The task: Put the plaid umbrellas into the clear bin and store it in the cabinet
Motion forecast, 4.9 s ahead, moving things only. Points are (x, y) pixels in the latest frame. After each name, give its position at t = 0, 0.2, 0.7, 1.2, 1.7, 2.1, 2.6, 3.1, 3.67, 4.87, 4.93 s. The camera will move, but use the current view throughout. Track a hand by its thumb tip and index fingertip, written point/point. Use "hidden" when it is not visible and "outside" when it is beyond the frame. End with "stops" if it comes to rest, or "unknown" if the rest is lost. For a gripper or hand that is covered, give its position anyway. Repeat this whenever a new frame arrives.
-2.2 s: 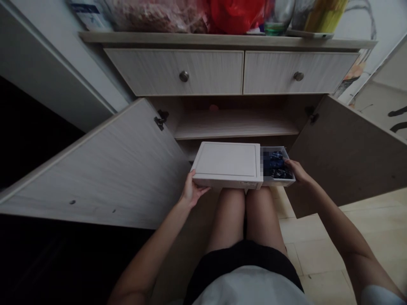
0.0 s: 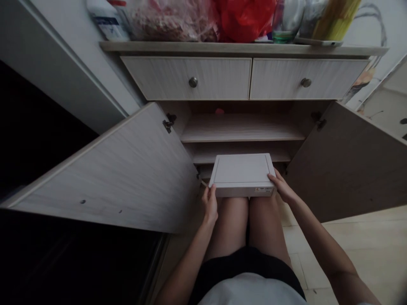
white plastic drawer housing: (242, 174) (244, 171) (242, 131) (240, 128) (241, 126) (241, 122) stops
light wood cabinet door: (118, 178) (118, 178) (118, 178) (118, 178) (118, 178) (118, 178) (118, 178) (118, 178) (118, 178) (122, 176) (127, 175)
light wood cabinet door: (353, 164) (353, 164) (353, 164) (353, 164) (353, 164) (353, 164) (353, 164) (353, 164) (353, 164) (344, 161) (343, 161)
left hand: (214, 185)/(215, 182) (214, 181)/(215, 177) (217, 137)/(218, 136) (217, 128)/(220, 133) (238, 143)/(232, 131) (238, 136)/(232, 124) (238, 128)/(232, 117) (238, 123)/(232, 113) (239, 122)/(232, 112) (84, 213)/(109, 182) (84, 220)/(95, 196)
right hand: (267, 174)/(265, 166) (271, 172)/(270, 164) (266, 131)/(264, 128) (264, 120)/(264, 121) (247, 144)/(250, 131) (246, 136)/(250, 123) (245, 129)/(249, 116) (245, 124)/(249, 112) (244, 123)/(249, 112) unknown

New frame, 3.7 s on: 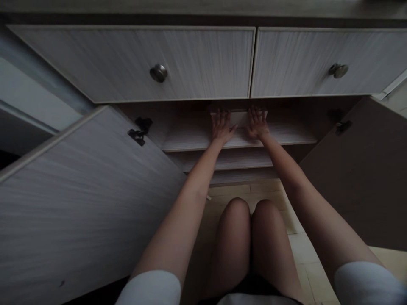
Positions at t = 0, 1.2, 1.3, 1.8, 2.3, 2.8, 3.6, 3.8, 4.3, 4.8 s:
white plastic drawer housing: (239, 118) (243, 128) (243, 128) (243, 128) hidden hidden hidden hidden hidden hidden
light wood cabinet door: (73, 210) (75, 213) (82, 212) (171, 180) (195, 159) (195, 150) (193, 151) (193, 153) (193, 159) (193, 159)
light wood cabinet door: (369, 174) (364, 169) (364, 169) (326, 168) (301, 155) (299, 153) (295, 150) (296, 151) (299, 157) (299, 157)
left hand: (237, 124)/(229, 110) outside outside (170, 243)/(175, 223) (239, 162)/(240, 159) (242, 139)/(243, 140) (242, 135)/(243, 136) (242, 135)/(244, 136) (221, 200)/(221, 197) (204, 199)/(208, 177)

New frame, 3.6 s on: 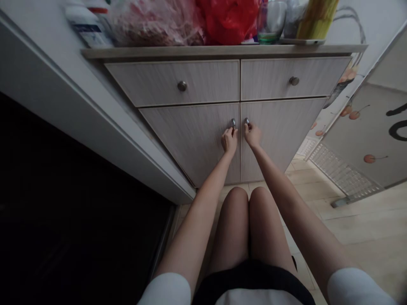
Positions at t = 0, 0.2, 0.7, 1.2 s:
left hand: (236, 130)/(236, 131) (236, 130)/(237, 131) (220, 182)/(220, 180) (207, 168)/(210, 155)
right hand: (245, 122)/(244, 126) (244, 121)/(243, 126) (265, 175)/(266, 172) (275, 162)/(271, 145)

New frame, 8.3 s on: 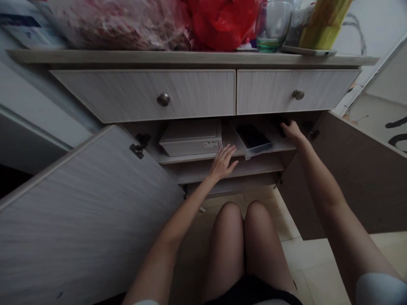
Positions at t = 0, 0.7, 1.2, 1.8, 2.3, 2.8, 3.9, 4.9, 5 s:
clear plastic bin: (251, 138) (252, 141) (254, 139) (252, 140) (254, 140) (247, 140) (245, 137) (239, 134) (239, 134)
blue plaid folded umbrella: (256, 135) (253, 134) (277, 134) (278, 137) stops
navy and white plaid folded umbrella: (247, 137) (247, 137) (247, 137) (253, 133) (271, 135) (269, 136) stops
left hand: (238, 161)/(238, 149) (245, 161)/(240, 146) (247, 157)/(250, 147) (245, 153)/(250, 148) (245, 152)/(249, 149) (244, 154)/(248, 150) (213, 141)/(214, 135) (200, 169)/(199, 160) (192, 194)/(192, 187)

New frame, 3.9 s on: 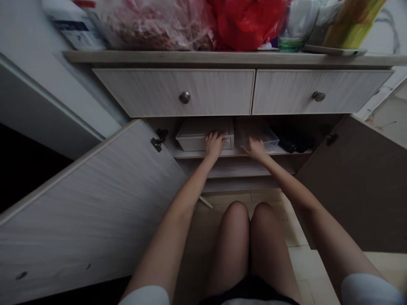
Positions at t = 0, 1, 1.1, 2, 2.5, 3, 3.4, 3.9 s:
left hand: (226, 139)/(226, 134) (212, 166)/(211, 157) (202, 189)/(203, 182) (204, 219)/(205, 214) (210, 209)/(211, 206) unknown
right hand: (244, 147)/(247, 140) (280, 172)/(277, 162) (305, 189)/(304, 178) (248, 139)/(252, 132) (285, 135)/(285, 130) (251, 136)/(250, 131) (278, 139)/(270, 138) (256, 145)/(256, 142)

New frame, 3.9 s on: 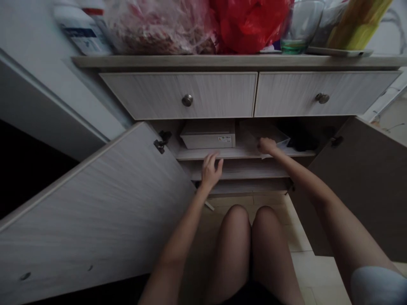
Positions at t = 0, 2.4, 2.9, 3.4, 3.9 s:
clear plastic bin: (266, 138) (258, 142) hidden hidden hidden
light wood cabinet door: (107, 209) (167, 192) (206, 162) (204, 156) (205, 156)
light wood cabinet door: (367, 186) (329, 181) (293, 161) (291, 157) (292, 157)
left hand: (221, 160)/(220, 153) (137, 252)/(143, 241) (240, 173)/(241, 174) (246, 154)/(244, 155) (246, 151)/(245, 151)
right hand: (258, 147)/(258, 144) (365, 230)/(346, 218) (268, 167)/(265, 167) (257, 151)/(258, 151) (256, 147)/(258, 148)

